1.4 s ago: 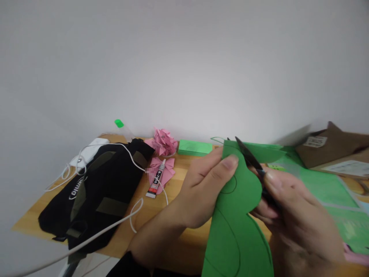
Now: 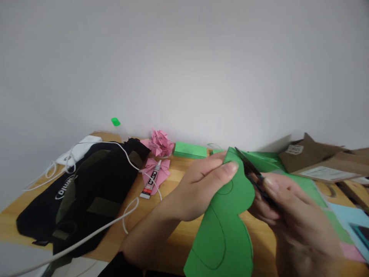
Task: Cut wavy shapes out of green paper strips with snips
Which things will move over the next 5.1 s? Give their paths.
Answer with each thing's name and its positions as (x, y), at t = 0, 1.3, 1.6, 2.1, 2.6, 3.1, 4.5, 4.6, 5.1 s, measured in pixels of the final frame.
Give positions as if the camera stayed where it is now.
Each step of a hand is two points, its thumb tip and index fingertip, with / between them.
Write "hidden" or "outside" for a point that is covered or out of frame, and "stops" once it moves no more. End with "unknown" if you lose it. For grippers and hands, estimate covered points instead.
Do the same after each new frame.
folded green paper strip with wavy outline: (225, 217) (207, 221) (210, 224) (212, 220) (220, 178) (224, 179) (239, 164) (240, 163) (242, 165)
blue-handled snips: (258, 177) (255, 176) (254, 177) (254, 178) (271, 171) (265, 186) (296, 187) (298, 188) (293, 179)
left hand: (243, 163)/(224, 187) (241, 166)/(206, 190) (242, 171)/(204, 189) (239, 166)/(207, 189) (215, 138)/(206, 163) (229, 143)/(217, 164) (239, 161)/(228, 177) (239, 161)/(229, 178) (242, 161)/(229, 177)
right hand: (262, 175)/(271, 212) (265, 170)/(263, 212) (262, 171)/(268, 215) (265, 172)/(276, 215) (280, 173)/(250, 178) (235, 188)/(231, 184) (253, 176)/(248, 170) (253, 176)/(249, 170) (247, 171)/(247, 167)

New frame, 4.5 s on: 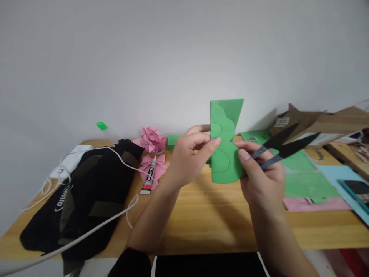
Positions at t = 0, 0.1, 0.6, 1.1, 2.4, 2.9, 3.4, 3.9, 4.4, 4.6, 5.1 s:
folded green paper strip with wavy outline: (223, 142) (224, 141) (227, 143) (224, 146) (217, 160) (218, 164) (219, 170) (223, 175) (223, 174) (222, 178) (225, 181)
blue-handled snips: (276, 152) (278, 152) (273, 146) (265, 150) (251, 194) (255, 167) (256, 170) (256, 167) (253, 167) (252, 165) (251, 162)
left hand: (222, 138)/(215, 156) (222, 139)/(216, 157) (225, 139)/(215, 156) (223, 139)/(213, 157) (215, 131)/(227, 153) (221, 134)/(223, 162) (227, 140)/(229, 163) (234, 147)/(231, 172) (230, 144)/(225, 169) (230, 147)/(224, 170) (235, 150)/(224, 174)
right hand: (237, 150)/(233, 146) (238, 151)/(234, 146) (232, 147)/(232, 143) (228, 147)/(230, 153) (217, 174)/(217, 184) (259, 165)/(242, 177) (260, 166)/(252, 189) (262, 161)/(249, 184) (252, 163)/(241, 182) (256, 162)/(251, 185) (256, 161)/(253, 188)

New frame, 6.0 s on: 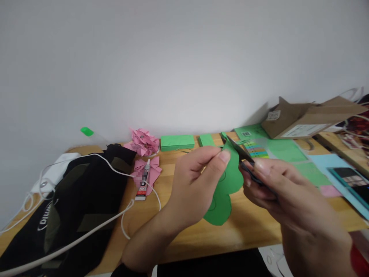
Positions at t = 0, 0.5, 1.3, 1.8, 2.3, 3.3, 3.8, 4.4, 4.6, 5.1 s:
folded green paper strip with wavy outline: (225, 186) (227, 186) (227, 186) (227, 186) (227, 188) (224, 191) (219, 194) (221, 198) (222, 199) (223, 201)
blue-handled snips: (249, 162) (251, 165) (251, 165) (250, 164) (251, 164) (252, 164) (252, 165) (258, 169) (259, 170) (261, 171)
left hand: (229, 151)/(218, 181) (230, 150)/(215, 182) (231, 151)/(215, 181) (230, 150)/(215, 180) (232, 152)/(214, 181) (233, 152)/(220, 182) (235, 152)/(212, 179) (238, 159)/(210, 184) (240, 162)/(209, 183) (241, 165)/(211, 188)
right hand: (252, 160)/(253, 190) (257, 161)/(251, 190) (256, 159)/(252, 191) (253, 162)/(265, 195) (252, 160)/(270, 194) (256, 162)/(268, 193) (257, 162)/(260, 191) (262, 168)/(263, 198) (264, 166)/(265, 199) (264, 165)/(270, 204)

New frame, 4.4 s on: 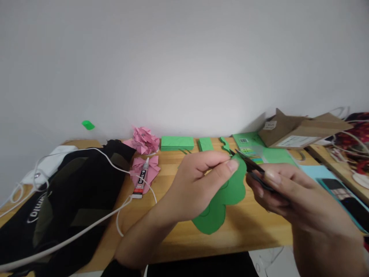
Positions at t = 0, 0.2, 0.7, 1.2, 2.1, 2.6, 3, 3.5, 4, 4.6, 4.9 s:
folded green paper strip with wavy outline: (223, 195) (223, 197) (225, 198) (225, 199) (225, 199) (226, 200) (226, 200) (222, 201) (228, 201) (225, 214) (231, 222)
blue-handled snips: (257, 171) (256, 172) (258, 172) (259, 171) (259, 172) (260, 172) (260, 171) (258, 173) (267, 177) (292, 194) (300, 210)
left hand: (240, 160)/(212, 183) (241, 164)/(211, 181) (242, 166)/(214, 186) (242, 170)/(217, 187) (245, 167)/(232, 195) (246, 166)/(228, 194) (246, 166)/(227, 194) (243, 166)/(224, 192) (245, 170)/(225, 191) (236, 184)/(235, 202) (239, 196)/(239, 211)
right hand: (261, 170)/(259, 199) (263, 168)/(261, 199) (263, 167)/(266, 204) (266, 168)/(270, 205) (268, 170)/(268, 204) (270, 171)/(272, 206) (265, 168)/(274, 202) (260, 173)/(281, 204) (268, 180)/(282, 210) (276, 192)/(273, 214) (265, 191)/(244, 202)

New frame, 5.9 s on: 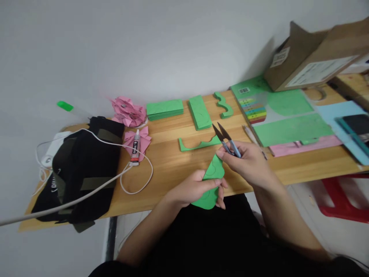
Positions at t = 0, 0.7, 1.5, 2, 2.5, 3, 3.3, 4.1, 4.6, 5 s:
folded green paper strip with wavy outline: (211, 180) (176, 158) (172, 151) (204, 115) (289, 152) (325, 77) outside outside (325, 101) (243, 134)
blue-handled snips: (227, 142) (239, 137) (248, 141) stops
scalloped green paper offcut: (199, 145) (199, 145) (200, 142) (307, 136) outside outside (348, 140) (300, 110) (302, 135) hidden
plastic-wrapped pack of green paper: (279, 114) (279, 114) (279, 114) (279, 114) (278, 115) (294, 100) (314, 72) (315, 62) (281, 106) (278, 113)
left hand: (228, 182)/(225, 187) (187, 151)/(187, 156) (182, 144)/(182, 143) (212, 123)/(214, 123) (288, 158)/(284, 149) (304, 96)/(297, 100) (333, 44)/(333, 44) (340, 21)/(344, 20) (306, 120)/(305, 115) (267, 125)/(264, 137)
right hand: (216, 151)/(221, 158) (241, 141)/(244, 135) (221, 141)/(219, 135) (317, 158)/(318, 158) outside outside (333, 149)/(330, 154) (291, 114)/(284, 115) (309, 126)/(302, 127) (298, 139)/(295, 141)

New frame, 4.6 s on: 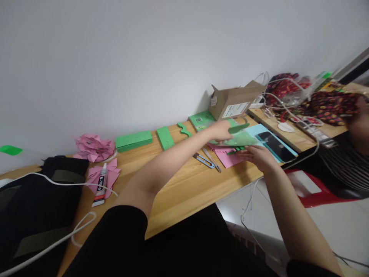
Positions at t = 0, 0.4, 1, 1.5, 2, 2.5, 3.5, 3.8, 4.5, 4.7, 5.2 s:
folded green paper strip with wavy outline: (237, 129) (196, 156) (158, 169) (162, 172) (162, 178) (164, 178) (164, 178) (162, 178) (164, 178) (163, 178) (160, 176)
left hand: (234, 140)/(230, 138) (210, 147)/(209, 156) (162, 156)/(166, 166) (160, 151)/(168, 159) (160, 153)/(164, 173) (158, 153)/(163, 168) (149, 154)/(152, 169) (147, 154)/(151, 169) (148, 152)/(153, 170) (147, 152)/(152, 170) (140, 154)/(140, 169)
right hand: (240, 143)/(239, 143) (235, 153)/(236, 154) (164, 178)/(168, 188) (170, 182)/(172, 189) (166, 188)/(169, 194) (166, 189)/(171, 200) (166, 189)/(166, 172) (166, 189)/(164, 173) (169, 189)/(166, 176) (166, 190)/(166, 172) (158, 190)/(165, 197)

